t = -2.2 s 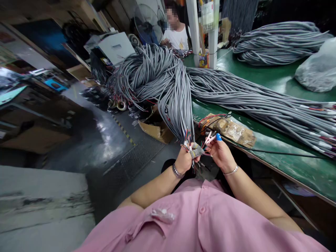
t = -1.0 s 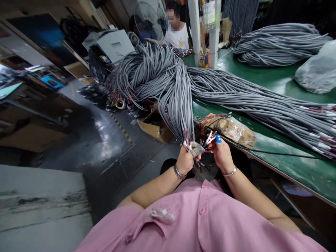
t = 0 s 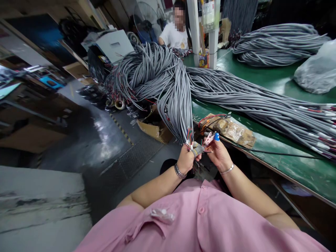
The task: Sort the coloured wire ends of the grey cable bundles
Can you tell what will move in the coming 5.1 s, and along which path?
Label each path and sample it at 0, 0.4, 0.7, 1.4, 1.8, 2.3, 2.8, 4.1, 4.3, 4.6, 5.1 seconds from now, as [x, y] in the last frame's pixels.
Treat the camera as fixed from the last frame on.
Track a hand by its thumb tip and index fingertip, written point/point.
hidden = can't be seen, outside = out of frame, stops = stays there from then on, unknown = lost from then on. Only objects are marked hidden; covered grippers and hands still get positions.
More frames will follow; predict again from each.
left hand: [204, 147]/[200, 153] [200, 149]/[197, 154] [200, 147]/[198, 152] [202, 148]/[200, 154] [196, 148]/[195, 153] [199, 145]/[198, 151] [197, 148]/[196, 153] [200, 154]/[198, 157] [203, 159]/[200, 159] [198, 153]/[197, 156] [196, 151]/[195, 153]
right hand: [215, 134]/[208, 137] [217, 135]/[210, 137] [214, 135]/[209, 138] [213, 136]/[210, 136] [215, 134]/[208, 137] [214, 134]/[209, 136] [215, 139]/[206, 144] [202, 153]/[202, 154] [199, 152]/[201, 154] [200, 150]/[202, 153] [197, 148]/[196, 149]

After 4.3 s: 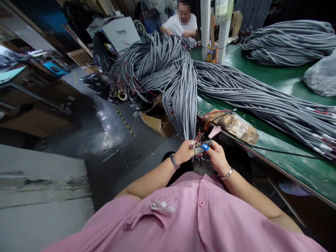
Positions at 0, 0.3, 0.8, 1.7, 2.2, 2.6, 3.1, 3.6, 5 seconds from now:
left hand: [207, 152]/[203, 152] [202, 146]/[200, 149] [200, 143]/[199, 145] [198, 141]/[198, 145] [199, 141]/[198, 144] [198, 141]/[198, 145] [198, 140]/[197, 144] [198, 140]/[197, 146] [207, 141]/[204, 144]
right hand: [203, 145]/[205, 146] [204, 143]/[206, 146] [202, 140]/[200, 141] [202, 140]/[203, 144] [202, 140]/[202, 142] [203, 141]/[203, 145] [202, 145]/[203, 146] [204, 142]/[204, 143] [222, 129]/[213, 133]

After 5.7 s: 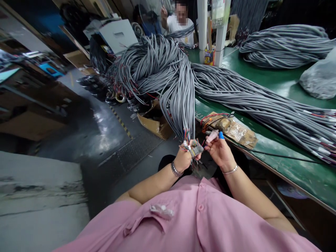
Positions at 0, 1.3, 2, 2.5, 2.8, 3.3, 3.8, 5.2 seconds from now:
left hand: [202, 147]/[199, 151] [200, 146]/[199, 149] [202, 144]/[200, 148] [201, 147]/[199, 152] [205, 153]/[201, 154] [204, 152]/[200, 154] [202, 155]/[199, 158] [202, 143]/[201, 148]
right hand: [220, 133]/[212, 137] [217, 134]/[210, 135] [218, 131]/[212, 134] [216, 138]/[206, 144] [206, 149]/[206, 150] [213, 149]/[211, 146] [201, 150]/[202, 151] [218, 132]/[212, 134]

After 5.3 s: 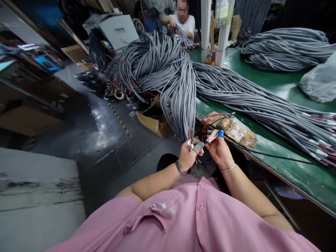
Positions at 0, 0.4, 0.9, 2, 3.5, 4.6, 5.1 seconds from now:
grey cable bundle with coloured wire ends: [183, 103] [183, 104] [183, 103] [183, 103] [174, 108] [162, 107] [173, 109]
left hand: [203, 143]/[201, 148] [201, 146]/[197, 151] [206, 146]/[202, 150] [205, 145]/[202, 148] [190, 151]/[193, 145] [165, 154]/[173, 143] [195, 155]/[197, 148]
right hand: [221, 132]/[212, 135] [220, 132]/[212, 134] [218, 132]/[213, 133] [222, 134]/[213, 139] [211, 151]/[208, 150] [209, 156]/[208, 152] [194, 156]/[198, 156]

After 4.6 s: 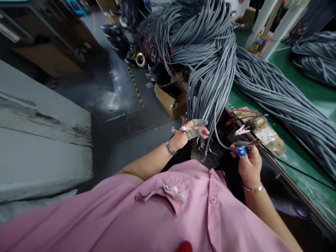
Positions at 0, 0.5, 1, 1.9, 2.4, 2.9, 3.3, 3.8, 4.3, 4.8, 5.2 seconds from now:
grey cable bundle with coloured wire ends: [211, 83] [217, 89] [223, 89] [224, 88] [226, 86] [227, 86] stops
left hand: [201, 132]/[206, 124] [229, 143]/[229, 138] [230, 144]/[231, 143] [226, 147]/[221, 145] [227, 136]/[224, 137] [228, 135]/[223, 136] [230, 135]/[224, 137] [238, 138]/[231, 140] [239, 142]/[233, 142] [238, 139]/[231, 141] [236, 138]/[231, 140]
right hand: [240, 149]/[239, 145] [222, 144]/[224, 145] [224, 145]/[225, 145] [229, 141]/[227, 139] [231, 140]/[230, 141] [232, 139]/[231, 140] [241, 142]/[236, 141] [260, 129]/[243, 129] [256, 130]/[244, 131] stops

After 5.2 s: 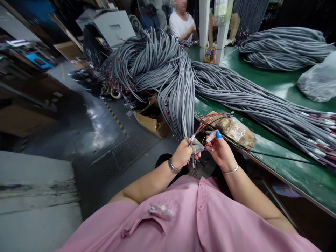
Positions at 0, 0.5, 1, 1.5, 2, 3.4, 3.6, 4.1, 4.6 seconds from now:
right hand: [217, 132]/[211, 137] [218, 131]/[210, 135] [222, 132]/[211, 136] [218, 131]/[212, 135] [223, 130]/[210, 135] [219, 129]/[211, 133] [219, 129]/[211, 133] [222, 134]/[209, 138] [206, 148]/[206, 148]

